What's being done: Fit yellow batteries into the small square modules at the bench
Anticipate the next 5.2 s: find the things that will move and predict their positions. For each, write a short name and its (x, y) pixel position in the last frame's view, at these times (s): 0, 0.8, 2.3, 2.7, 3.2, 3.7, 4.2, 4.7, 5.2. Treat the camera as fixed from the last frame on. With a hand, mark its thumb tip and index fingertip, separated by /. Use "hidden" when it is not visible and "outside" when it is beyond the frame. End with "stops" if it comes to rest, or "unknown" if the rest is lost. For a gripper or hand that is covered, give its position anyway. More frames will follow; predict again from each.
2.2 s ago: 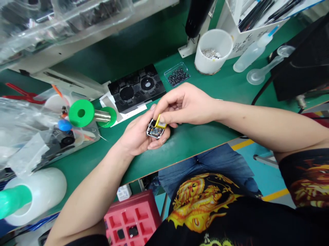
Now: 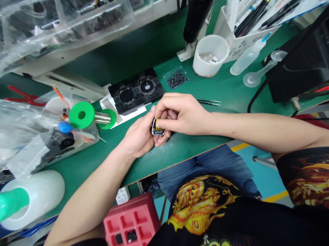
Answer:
small black square module: (158, 128) (156, 117) (157, 115) (159, 112) (157, 114) (162, 116) (166, 117) (166, 120) (164, 118)
small yellow-edged battery: (159, 127) (157, 115) (157, 114) (159, 112) (158, 114) hidden hidden hidden hidden
left hand: (159, 101)/(167, 121) (150, 99)/(163, 111) (170, 126)/(170, 116) (164, 121)/(168, 113) (159, 109)/(167, 112) unknown
right hand: (159, 120)/(160, 120) (161, 119)/(152, 114) (156, 117)/(155, 113) (159, 113)/(158, 109) (157, 115)/(155, 108) unknown

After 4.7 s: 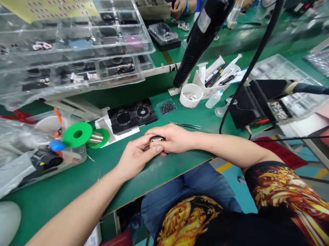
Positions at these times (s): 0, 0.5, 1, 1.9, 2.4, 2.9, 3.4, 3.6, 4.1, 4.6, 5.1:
small black square module: (157, 140) (155, 138) (151, 132) (148, 138) (148, 139) (149, 139) (149, 139) (149, 138) (151, 139) stops
left hand: (163, 147)/(165, 144) (160, 146)/(164, 138) (140, 126)/(151, 124) (156, 140)/(154, 133) (157, 140)/(153, 135) stops
right hand: (150, 145)/(145, 144) (148, 144)/(142, 140) (154, 131)/(150, 132) (158, 130)/(148, 129) (153, 138)/(147, 130) (153, 139)/(147, 132) (154, 138)/(147, 132) (152, 136)/(148, 132) (158, 131)/(150, 132) (157, 132)/(149, 132) (158, 134)/(149, 134)

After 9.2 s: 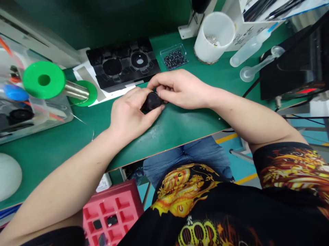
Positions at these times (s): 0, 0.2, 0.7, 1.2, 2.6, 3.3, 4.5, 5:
small black square module: (152, 102) (152, 101) (152, 100) (152, 100) (158, 99) (158, 100) (159, 100) (162, 97)
left hand: (161, 107)/(157, 97) (162, 107)/(157, 98) (161, 107)/(157, 98) (163, 107)/(157, 98) (166, 105)/(160, 96) (166, 106)/(160, 96) (166, 106)/(161, 96) (166, 102)/(162, 92)
right hand: (160, 89)/(151, 94) (159, 89)/(151, 95) (159, 89)/(151, 95) (161, 90)/(151, 95) (156, 90)/(149, 92) (156, 89)/(151, 92) (155, 87)/(150, 91) (160, 90)/(156, 89)

